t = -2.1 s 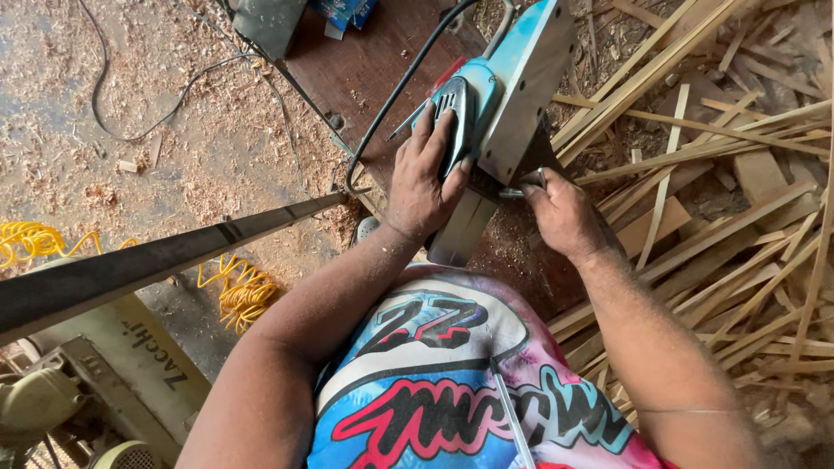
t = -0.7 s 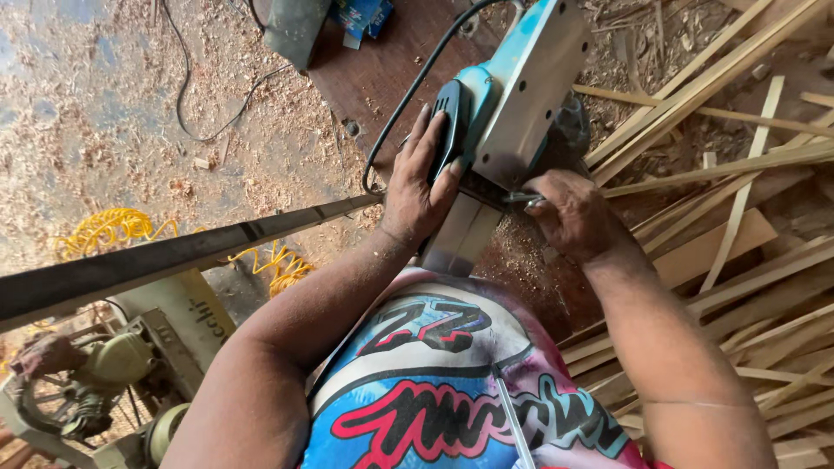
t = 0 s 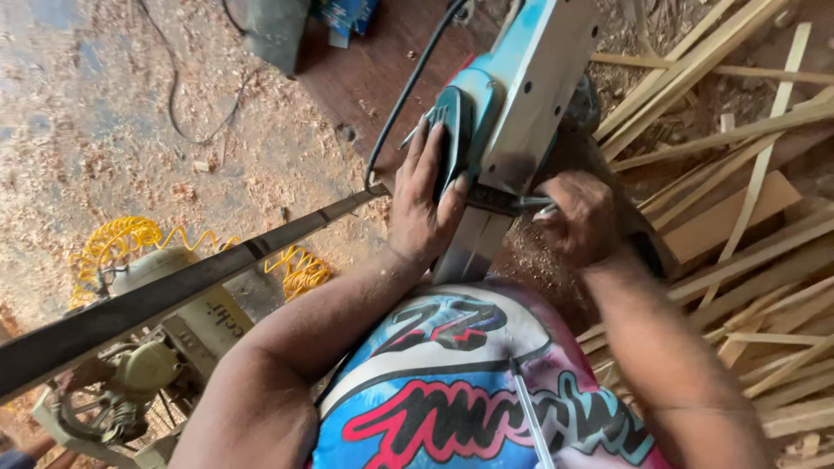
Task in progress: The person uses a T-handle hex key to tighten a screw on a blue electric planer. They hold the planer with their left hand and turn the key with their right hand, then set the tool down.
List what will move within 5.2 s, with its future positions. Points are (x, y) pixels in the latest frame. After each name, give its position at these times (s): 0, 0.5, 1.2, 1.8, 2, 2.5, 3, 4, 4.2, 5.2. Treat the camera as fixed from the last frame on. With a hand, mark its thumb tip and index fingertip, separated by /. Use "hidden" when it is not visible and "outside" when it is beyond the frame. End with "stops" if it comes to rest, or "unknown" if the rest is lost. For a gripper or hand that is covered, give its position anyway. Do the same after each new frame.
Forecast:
blue electric planer: (508, 120) (492, 134) (483, 135) (462, 138) (469, 139) (488, 131) (494, 127) (466, 121) (465, 119) (454, 130)
metal T-handle hex key: (537, 203) (503, 199) (488, 202) (487, 195) (480, 203) (519, 207) (518, 230) (509, 203) (508, 208) (516, 202)
left hand: (459, 182)/(435, 127) (458, 185)/(432, 131) (463, 187)/(438, 133) (456, 193)/(433, 139) (455, 193)/(433, 137) (453, 185)/(432, 131) (454, 185)/(436, 128) (452, 191)/(425, 134) (451, 193)/(426, 134) (459, 200)/(434, 135)
right hand: (542, 214)/(547, 197) (511, 199)/(510, 194) (502, 205)/(495, 196) (498, 185)/(504, 189) (484, 208)/(492, 200) (524, 204)/(521, 200) (522, 248)/(528, 213) (517, 203)/(513, 200) (514, 201)/(509, 201) (538, 173)/(539, 169)

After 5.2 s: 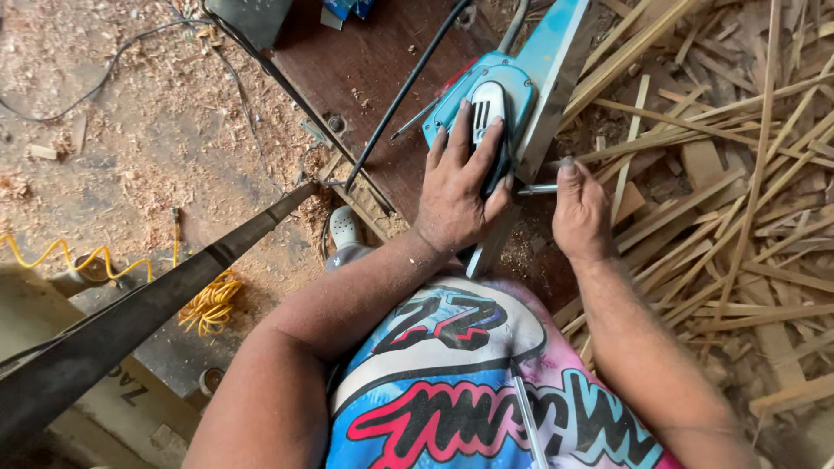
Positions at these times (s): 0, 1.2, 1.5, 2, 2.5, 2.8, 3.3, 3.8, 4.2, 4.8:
blue electric planer: (515, 115) (510, 115) (507, 119) (523, 117) (541, 112) (552, 118) (550, 119) (540, 119) stops
metal T-handle hex key: (542, 189) (528, 188) (521, 192) (539, 185) (566, 185) (549, 212) (602, 180) (556, 203) (545, 195) (543, 192)
left hand: (506, 183)/(497, 118) (485, 175)/(474, 117) (484, 178)/(475, 118) (493, 178)/(481, 117) (507, 179)/(497, 123) (521, 162)/(495, 109) (509, 166)/(481, 113) (506, 166)/(490, 112) (504, 162)/(479, 115) (502, 170)/(485, 113)
right hand: (574, 161)/(558, 160) (539, 182)/(536, 180) (525, 188)/(525, 187) (553, 194)/(537, 177) (571, 198)/(556, 172) (545, 229)/(555, 209) (617, 183)/(605, 183) (566, 206)/(564, 196) (555, 200)/(550, 190) (562, 177)/(551, 193)

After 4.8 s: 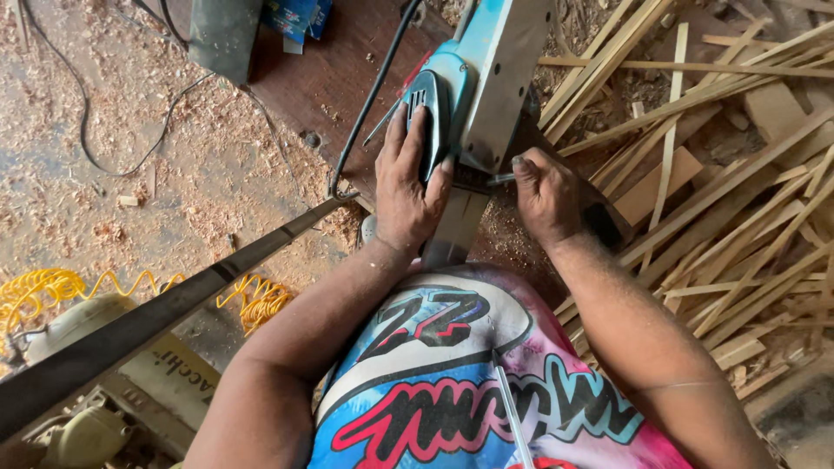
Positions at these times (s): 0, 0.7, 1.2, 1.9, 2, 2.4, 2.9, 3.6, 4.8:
blue electric planer: (469, 104) (444, 95) (464, 100) (464, 97) (465, 97) (458, 95) (439, 84) (455, 94) (456, 95)
metal T-handle hex key: (508, 177) (496, 173) (514, 166) (500, 169) (498, 169) (489, 173) (489, 161) stops
right hand: (521, 159)/(523, 176) (513, 150)/(520, 166) (520, 156)/(519, 159) (511, 156)/(511, 147) (508, 167)/(506, 164) (506, 158)/(513, 184) (507, 135)/(509, 164) (494, 165)/(493, 161) (491, 156)/(490, 156)

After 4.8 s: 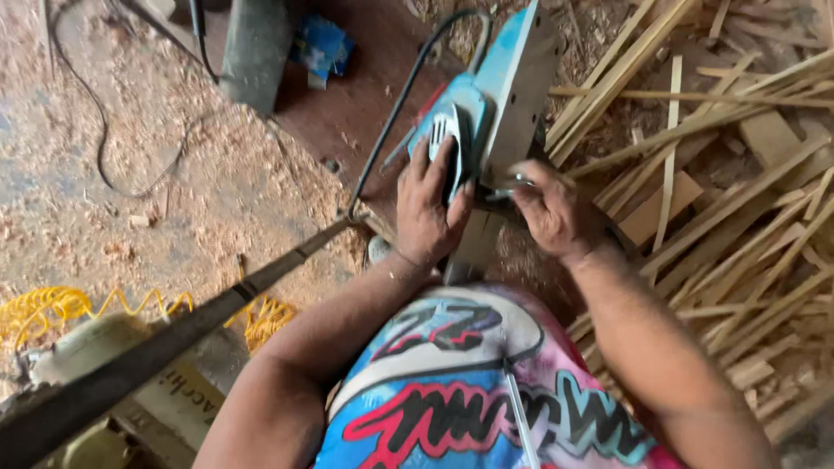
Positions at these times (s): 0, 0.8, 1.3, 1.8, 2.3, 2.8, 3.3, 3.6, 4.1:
blue electric planer: (482, 128) (485, 127) (481, 136) (475, 123) (473, 128) (505, 149) (541, 165) (545, 171) (543, 194)
metal T-handle hex key: (508, 190) (505, 190) (505, 185) (492, 200) (637, 196) (657, 198) (676, 201) (695, 169) (675, 209)
black rectangular blade holder: (612, 246) (612, 246) (612, 246) (612, 246) (612, 246) (597, 229) (710, 214) (748, 190) (717, 230)
left hand: (468, 185)/(447, 135) (469, 187)/(446, 138) (468, 188)/(443, 139) (463, 174)/(432, 123) (468, 166)/(432, 112) (506, 238)/(509, 171) (516, 258)/(540, 218) (524, 266)/(540, 214) (459, 137)/(455, 105)
right hand: (514, 182)/(512, 183) (501, 191)/(502, 183) (516, 187)/(513, 180) (507, 209)/(501, 213) (627, 199)/(626, 194) (581, 240)/(615, 219) (739, 219)/(695, 207) (794, 215)/(722, 199) (744, 237)/(700, 226)

